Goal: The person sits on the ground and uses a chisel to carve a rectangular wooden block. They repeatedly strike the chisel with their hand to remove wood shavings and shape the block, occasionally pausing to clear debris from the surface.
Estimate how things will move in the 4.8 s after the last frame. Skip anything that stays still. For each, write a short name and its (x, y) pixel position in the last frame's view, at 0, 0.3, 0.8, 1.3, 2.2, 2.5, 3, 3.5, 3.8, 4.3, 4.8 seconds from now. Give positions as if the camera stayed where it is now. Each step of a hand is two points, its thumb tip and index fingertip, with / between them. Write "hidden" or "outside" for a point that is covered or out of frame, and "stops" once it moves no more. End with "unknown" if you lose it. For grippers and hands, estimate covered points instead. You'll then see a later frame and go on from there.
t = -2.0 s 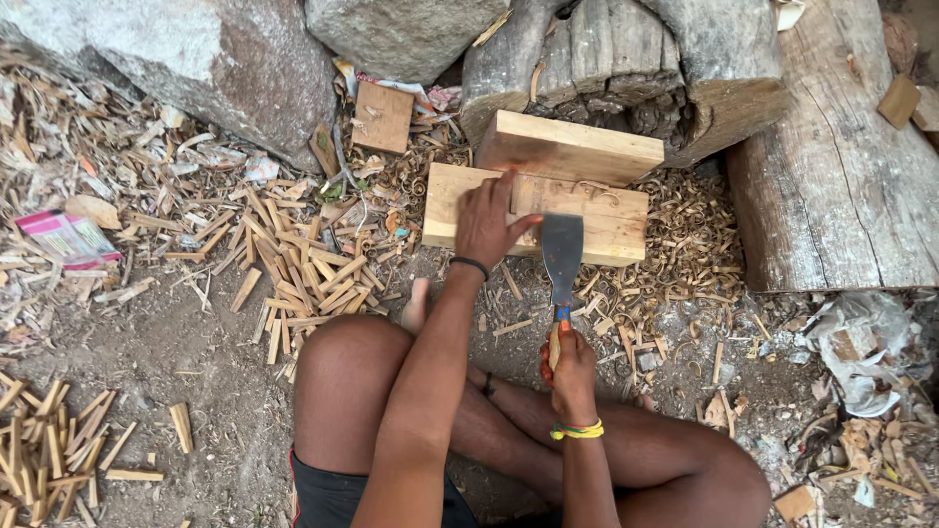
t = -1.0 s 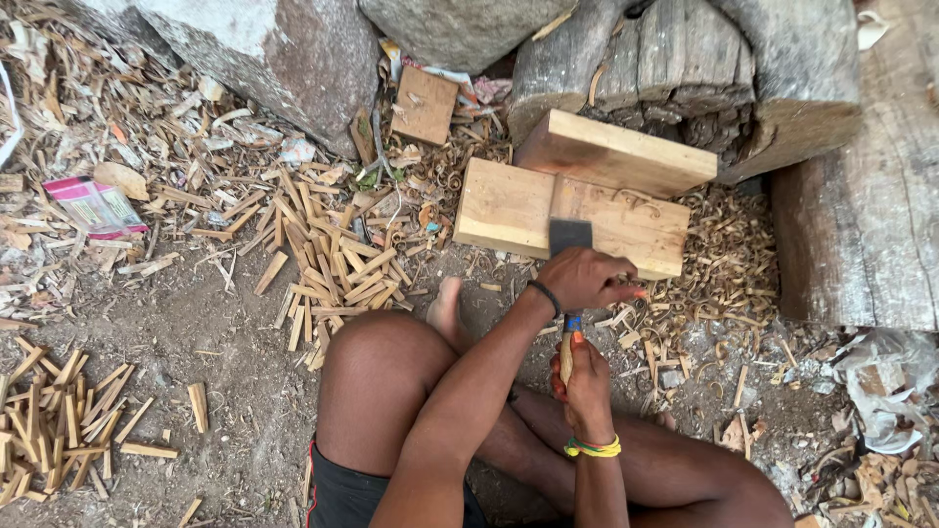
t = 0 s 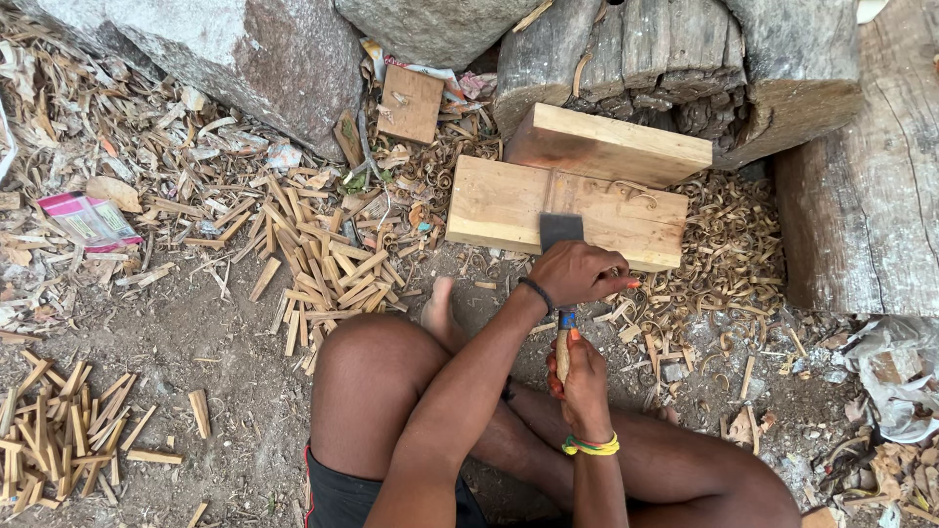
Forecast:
wide-bladed chisel with wooden handle: (565, 295) (563, 296) (561, 287) (562, 268) (553, 250) (561, 256) (639, 270) (623, 309) (605, 306) (594, 306) (577, 310)
left hand: (634, 285)/(621, 271) (632, 281)/(611, 273) (631, 275)/(599, 271) (633, 258)/(601, 256) (621, 233)/(594, 236) (618, 252)/(604, 236) (547, 234)/(537, 210) (547, 238)/(550, 214) (547, 229)/(541, 212) (544, 226)/(538, 200) (632, 315)/(627, 276)
right hand: (577, 331)/(559, 349) (571, 331)/(548, 350) (565, 321)/(548, 338) (564, 302)/(545, 316) (558, 278)/(538, 301) (563, 282)/(542, 298) (639, 309)/(601, 315) (621, 341)/(594, 353) (604, 339)/(582, 351) (594, 339)/(577, 349) (585, 340)/(569, 357)

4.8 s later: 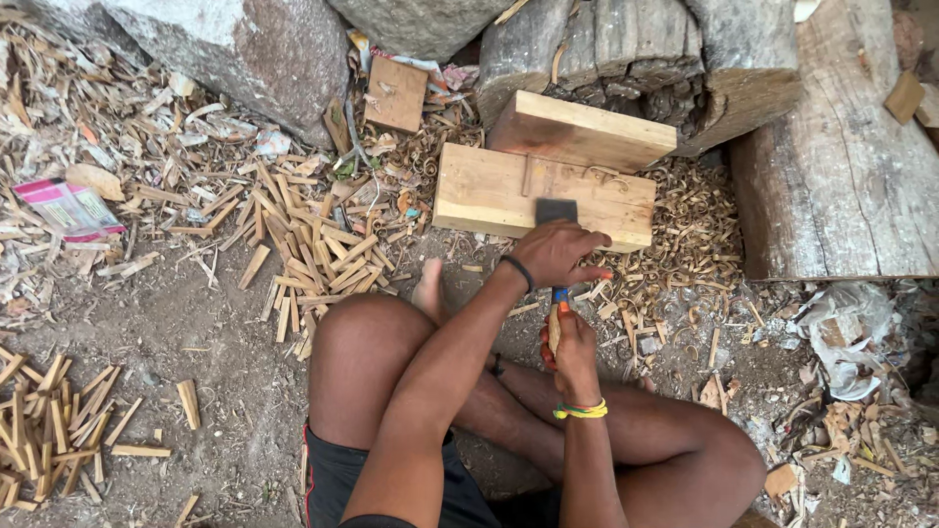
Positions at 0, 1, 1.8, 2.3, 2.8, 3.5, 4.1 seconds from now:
wide-bladed chisel with wooden handle: (558, 277) (549, 275) (542, 267) (543, 257) (546, 232) (661, 242) (618, 273)
left hand: (609, 277)/(603, 243) (606, 269)/(584, 259) (592, 247)/(589, 232) (592, 234)/(577, 230) (592, 202)/(580, 199) (573, 243)/(566, 225) (528, 211)/(527, 188)
right hand: (566, 305)/(551, 322) (559, 304)/(543, 322) (543, 300)/(527, 319) (542, 287)/(524, 305) (547, 255)/(528, 273) (650, 280)/(613, 285) (622, 309)/(592, 321)

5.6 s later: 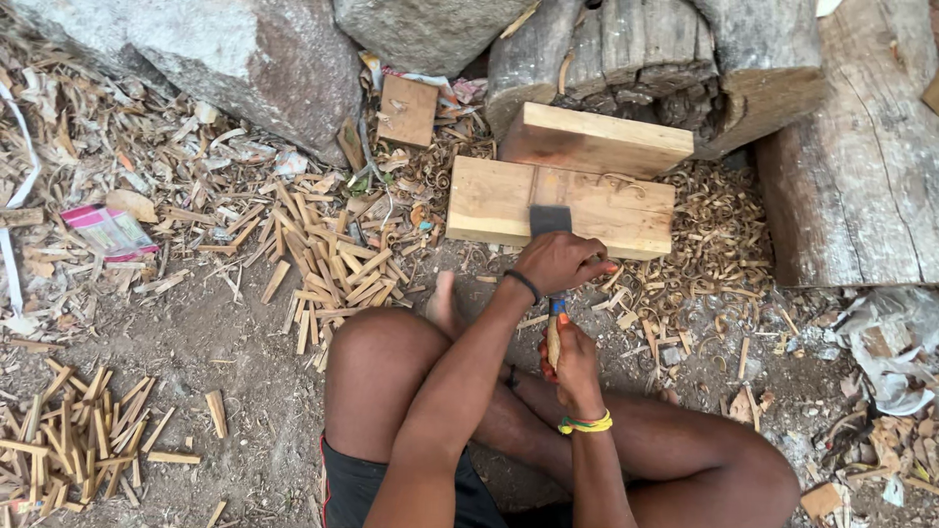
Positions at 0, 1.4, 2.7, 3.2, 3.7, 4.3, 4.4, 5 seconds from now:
wide-bladed chisel with wooden handle: (555, 286) (599, 251) (590, 288) (584, 308) (572, 285) (559, 273) (558, 272) (562, 279)
small wooden stick: (533, 185) hidden (431, 309) (110, 506) hidden hidden hidden hidden
left hand: (611, 268)/(597, 257) (610, 228)/(614, 205) (445, 306)/(432, 291) (119, 499)/(105, 502) (234, 356)/(228, 352) (274, 263)/(264, 263) (273, 262)/(265, 257) (239, 281)/(230, 278)
right hand: (565, 317)/(547, 336) (595, 281)/(570, 293) (581, 313)/(567, 327) (572, 315)/(564, 329) (568, 304)/(558, 320) (553, 297)/(546, 314) (554, 298)/(546, 315) (553, 307)/(545, 320)

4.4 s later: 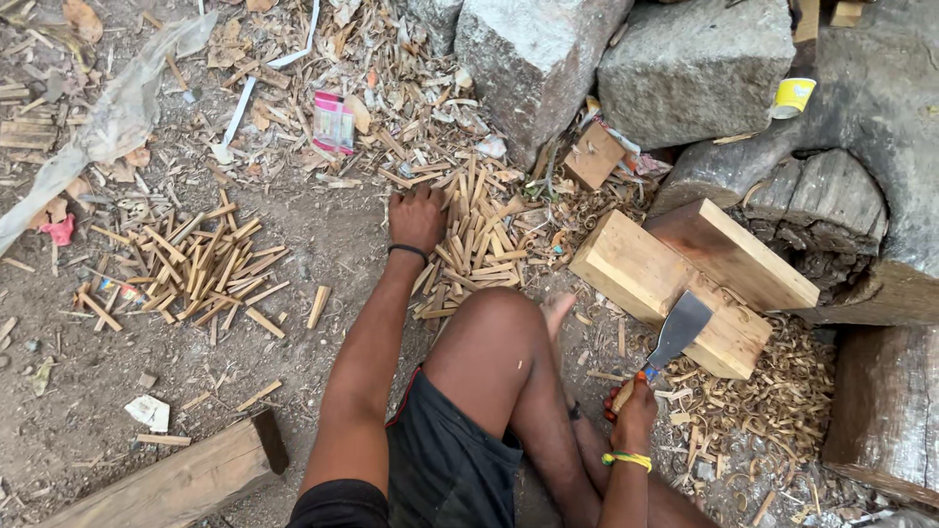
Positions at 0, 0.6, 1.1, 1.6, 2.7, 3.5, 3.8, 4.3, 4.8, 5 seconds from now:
wide-bladed chisel with wooden handle: (659, 353) (664, 361) (657, 362) (653, 355) (652, 361) (652, 349) (647, 358) (649, 366) (661, 373) (660, 375)
small wooden stick: hidden (434, 191) (465, 221) (429, 172) (611, 262) (679, 284) (672, 289) (663, 283) stops
left hand: (442, 207)/(438, 200) (426, 205)/(418, 198) (451, 236)/(441, 228) (429, 186)/(440, 173) (601, 261)/(600, 250) (667, 271)/(687, 256) (667, 308)/(689, 275) (658, 302)/(685, 268) (712, 393)/(734, 354) (701, 421)/(711, 394)
right hand: (643, 373)/(626, 384) (643, 380)/(627, 388) (636, 380)/(619, 388) (628, 373)/(614, 381) (628, 381)/(613, 389) (628, 370)/(616, 379) (624, 381)/(610, 391) (627, 391)/(615, 396) (652, 408)/(629, 410) (657, 409)/(632, 413)

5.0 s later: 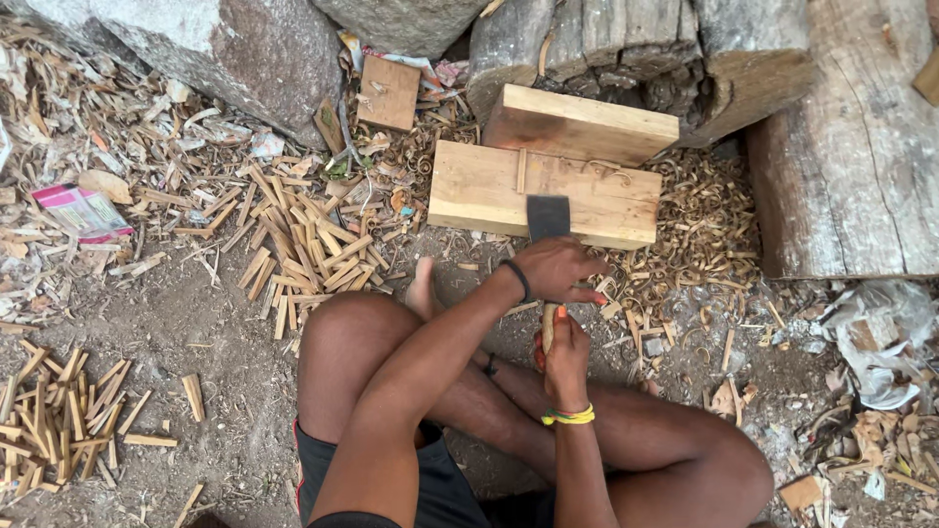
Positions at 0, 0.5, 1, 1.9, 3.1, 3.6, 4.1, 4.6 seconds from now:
wide-bladed chisel with wooden handle: (552, 276) (546, 275) (539, 278) (533, 245) (557, 273) (552, 276) (546, 275) (537, 271)
left hand: (603, 301)/(606, 267) (600, 285)/(592, 265) (594, 284)/(595, 249) (585, 231)/(594, 200) (611, 280)/(591, 275) (610, 274)/(586, 270) (601, 261)/(591, 258) (597, 254)/(577, 254)
right hand: (563, 309)/(544, 325) (559, 308)/(541, 326) (554, 311)/(535, 328) (536, 276)/(519, 295) (572, 307)/(551, 324) (566, 310)/(548, 328) (560, 311)/(541, 329) (541, 308)/(525, 326)

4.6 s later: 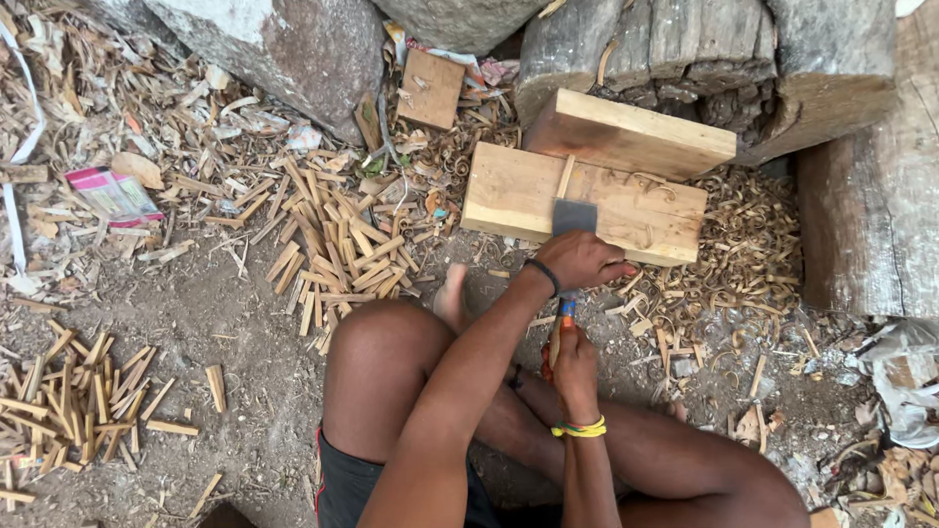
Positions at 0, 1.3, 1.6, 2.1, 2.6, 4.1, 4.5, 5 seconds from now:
wide-bladed chisel with wooden handle: (568, 285) (567, 250) (628, 254) (606, 284) (589, 283) (568, 283) (563, 281) (565, 255)
left hand: (634, 274)/(610, 270) (628, 242)/(607, 234) (583, 202)/(570, 190) (554, 209)/(558, 183) (563, 207)/(548, 177) (629, 273)/(610, 264) (623, 258)/(614, 252) (616, 224)/(606, 224)
right hand: (569, 323)/(551, 339) (569, 273)/(547, 287) (635, 292)/(597, 301) (605, 322)/(582, 336) (590, 320)/(570, 330) (579, 323)/(560, 338) (567, 319)/(547, 336) (563, 287)/(543, 306)

